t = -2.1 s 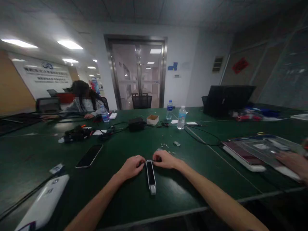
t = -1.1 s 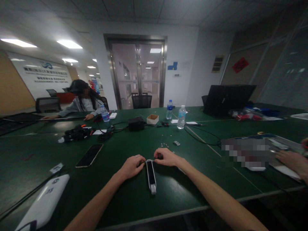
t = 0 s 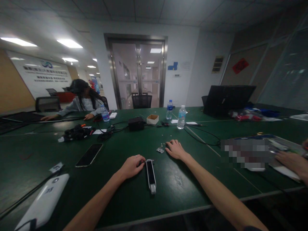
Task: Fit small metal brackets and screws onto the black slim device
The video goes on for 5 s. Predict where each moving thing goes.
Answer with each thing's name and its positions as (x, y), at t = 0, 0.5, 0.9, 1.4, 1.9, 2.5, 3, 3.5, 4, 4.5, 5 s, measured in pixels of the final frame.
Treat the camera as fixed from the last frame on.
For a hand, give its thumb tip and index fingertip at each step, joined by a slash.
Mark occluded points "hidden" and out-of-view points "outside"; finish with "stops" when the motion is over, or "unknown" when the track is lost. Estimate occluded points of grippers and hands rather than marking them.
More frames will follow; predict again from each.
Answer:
right hand: (166, 148)/(166, 144) (164, 149)/(161, 145) (165, 147)/(163, 144) (164, 137)/(162, 138) (173, 151)/(174, 153) (157, 158)/(155, 159) (158, 160)/(155, 160) (155, 163)/(155, 161) stops

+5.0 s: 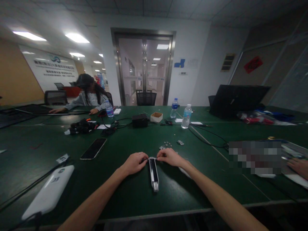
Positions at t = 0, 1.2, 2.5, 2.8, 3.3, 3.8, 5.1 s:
right hand: (158, 159)/(157, 159) (157, 160)/(157, 160) (157, 160)/(157, 159) (157, 160)/(157, 159) (157, 159)/(157, 159) (158, 159)/(157, 159) (155, 154)/(156, 153)

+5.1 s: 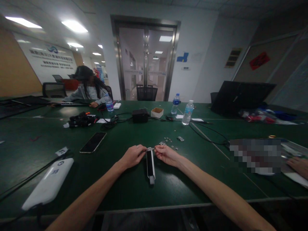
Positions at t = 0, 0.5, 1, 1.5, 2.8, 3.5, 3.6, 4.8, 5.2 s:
right hand: (154, 149)/(155, 149) (154, 149)/(156, 149) (154, 153)/(153, 152) (156, 155)/(156, 154) (156, 155)/(156, 155) (155, 155)/(156, 155) (155, 155)/(156, 154) (172, 138)/(173, 136) (176, 131)/(176, 129)

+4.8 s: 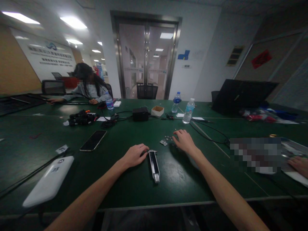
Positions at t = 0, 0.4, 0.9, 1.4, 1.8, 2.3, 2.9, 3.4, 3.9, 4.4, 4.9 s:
right hand: (173, 137)/(174, 135) (177, 129)/(177, 127) (175, 136)/(175, 136) (174, 138)/(173, 137) (173, 139)/(171, 138) (172, 140)/(172, 141) (153, 150)/(151, 151) (152, 151)/(152, 152) (159, 148)/(158, 148) (158, 151)/(158, 152) (161, 145)/(162, 145)

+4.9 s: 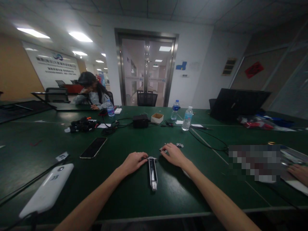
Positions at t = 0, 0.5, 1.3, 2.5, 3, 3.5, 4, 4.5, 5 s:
left hand: (147, 161)/(148, 158) (146, 161)/(148, 158) (146, 161)/(148, 158) (147, 159)/(148, 157) (149, 162)/(151, 160) (149, 163)/(151, 162) stops
right hand: (162, 152)/(162, 152) (173, 148)/(171, 147) (172, 149)/(172, 149) (157, 157)/(157, 157) (154, 161)/(153, 161) stops

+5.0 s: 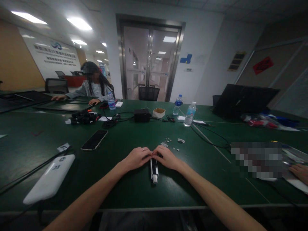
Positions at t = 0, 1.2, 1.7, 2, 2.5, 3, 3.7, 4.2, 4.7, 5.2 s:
left hand: (150, 158)/(152, 157) (148, 155)/(149, 152) (145, 154)/(146, 153) (145, 154)/(146, 153) (146, 155)/(147, 153) stops
right hand: (153, 156)/(154, 156) (155, 154)/(153, 152) (158, 153)/(158, 153) (159, 154)/(158, 153) (159, 154)/(158, 154) (168, 143)/(167, 144) (171, 144)/(170, 140) (169, 143)/(169, 139) (171, 145)/(172, 145) (172, 145)/(172, 145)

